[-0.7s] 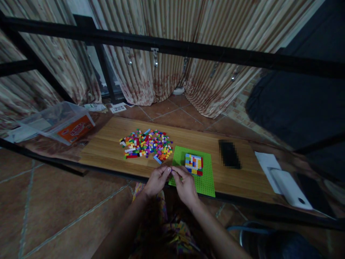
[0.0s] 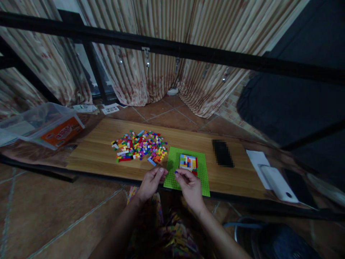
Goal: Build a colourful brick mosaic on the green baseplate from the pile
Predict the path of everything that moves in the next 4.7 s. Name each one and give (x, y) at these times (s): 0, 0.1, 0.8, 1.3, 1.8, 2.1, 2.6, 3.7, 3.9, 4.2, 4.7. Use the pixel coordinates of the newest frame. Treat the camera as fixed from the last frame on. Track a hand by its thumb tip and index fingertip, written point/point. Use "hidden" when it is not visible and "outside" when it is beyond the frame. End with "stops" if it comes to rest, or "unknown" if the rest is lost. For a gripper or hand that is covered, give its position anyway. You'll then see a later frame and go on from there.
long light blue brick: (152, 163) (152, 163) (152, 163) (152, 163) (152, 163) (152, 163) (152, 163) (165, 170) (172, 179) (174, 186) (178, 182)
small purple brick: (176, 173) (182, 173) (198, 169) (197, 168) (198, 168) (197, 167) hidden hidden hidden hidden hidden
left hand: (164, 170)/(167, 174) (164, 170)/(167, 174) (166, 170)/(168, 174) (166, 170)/(168, 174) (165, 171)/(167, 174) (166, 171)/(168, 175) (167, 172)/(167, 178) (169, 176)/(165, 160) (175, 185)/(174, 168) (176, 183)/(176, 178) (178, 179)/(178, 177)
right hand: (177, 175)/(175, 173) (182, 176)/(180, 174) (199, 170)/(197, 169) (198, 168)/(197, 168) (198, 168)/(199, 167) (197, 167)/(198, 167) (188, 172)/(196, 162) (179, 172)/(177, 168) (173, 175)/(170, 174) (176, 181)/(172, 180) (188, 178)/(184, 177)

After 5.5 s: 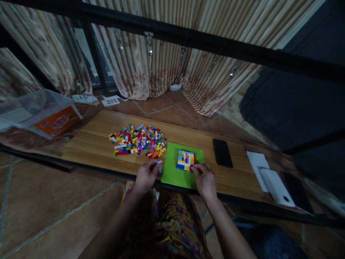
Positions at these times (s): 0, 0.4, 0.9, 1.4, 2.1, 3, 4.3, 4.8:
right hand: (194, 166)/(192, 168) (194, 166)/(193, 168) (194, 162)/(198, 161) (193, 163)/(196, 162) (164, 166)/(162, 165) (196, 168)/(195, 169) (194, 164)/(195, 169) (191, 169)/(188, 171)

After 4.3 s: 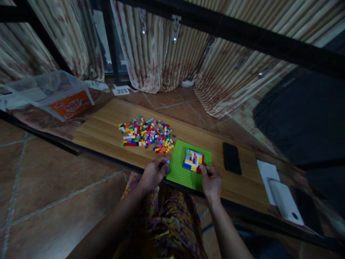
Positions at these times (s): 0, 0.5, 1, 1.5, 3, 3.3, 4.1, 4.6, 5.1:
long light blue brick: (168, 167) (166, 165) (175, 172) (189, 164) stops
left hand: (168, 165)/(170, 163) (165, 164)/(167, 158) (176, 173)/(174, 170) (181, 167)/(184, 164) (180, 174)/(188, 163) (178, 174)/(189, 163) (147, 157)/(150, 156) (143, 162)/(151, 157) (144, 165)/(152, 159)
right hand: (202, 165)/(201, 170) (199, 170)/(195, 171) (180, 176)/(177, 174) (195, 169)/(192, 167) (196, 176)/(192, 166) (196, 179)/(193, 168) (171, 166)/(167, 164) (158, 148)/(155, 146) (135, 140)/(131, 138)

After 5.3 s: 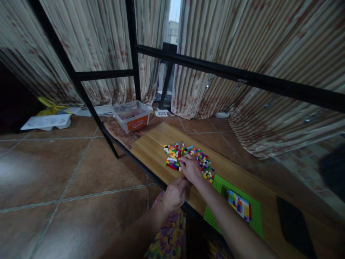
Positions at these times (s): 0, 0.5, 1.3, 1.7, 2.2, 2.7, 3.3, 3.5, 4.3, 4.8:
small red brick: hidden hidden hidden (193, 163) (192, 179) (193, 181) stops
small yellow brick: hidden hidden hidden (194, 163) (195, 181) (197, 183) (204, 183) hidden hidden hidden
left hand: (183, 189)/(190, 187) (182, 189)/(189, 188) (183, 188)/(190, 186) (183, 188)/(189, 187) (196, 184)/(197, 178) (201, 187)/(199, 186) (198, 184)/(197, 182) (198, 183)/(198, 181) (199, 183)/(201, 181) (199, 183)/(200, 184)
right hand: (182, 163)/(177, 161) (199, 164)/(194, 161) (191, 165)/(193, 160) (193, 164)/(193, 162) (197, 181)/(196, 169) (200, 185)/(198, 181) (202, 186)/(201, 181) (202, 187)/(201, 181) (197, 182)/(195, 178) (197, 182)/(194, 179)

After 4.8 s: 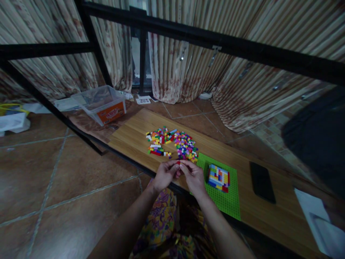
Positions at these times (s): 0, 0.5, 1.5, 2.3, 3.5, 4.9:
small yellow brick: hidden hidden hidden (192, 156) (192, 173) (227, 185)
left hand: (182, 165)/(184, 165) (180, 162)/(182, 163) (180, 165)/(180, 156) (184, 174)/(190, 169) (185, 164)/(182, 170) (217, 191)/(225, 184)
right hand: (180, 164)/(178, 162) (184, 162)/(181, 158) (191, 158)/(190, 153) (189, 158)/(189, 155) (196, 172)/(194, 167) (231, 188)/(227, 183)

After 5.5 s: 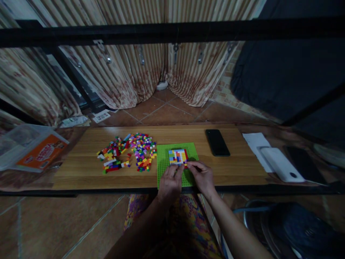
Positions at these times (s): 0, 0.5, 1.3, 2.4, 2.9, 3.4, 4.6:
tiny yellow brick: hidden hidden hidden (148, 168) (145, 173) (187, 162) (187, 163)
left hand: (180, 175)/(184, 164) (180, 174)/(183, 165) (139, 181)/(144, 177) (133, 172)/(137, 167) (145, 174)/(148, 170) stops
right hand: (188, 165)/(186, 164) (188, 164)/(186, 164) (193, 164)/(192, 161) (150, 169)/(148, 168) (147, 172)/(145, 171) (186, 163)/(185, 162) (189, 163)/(187, 161)

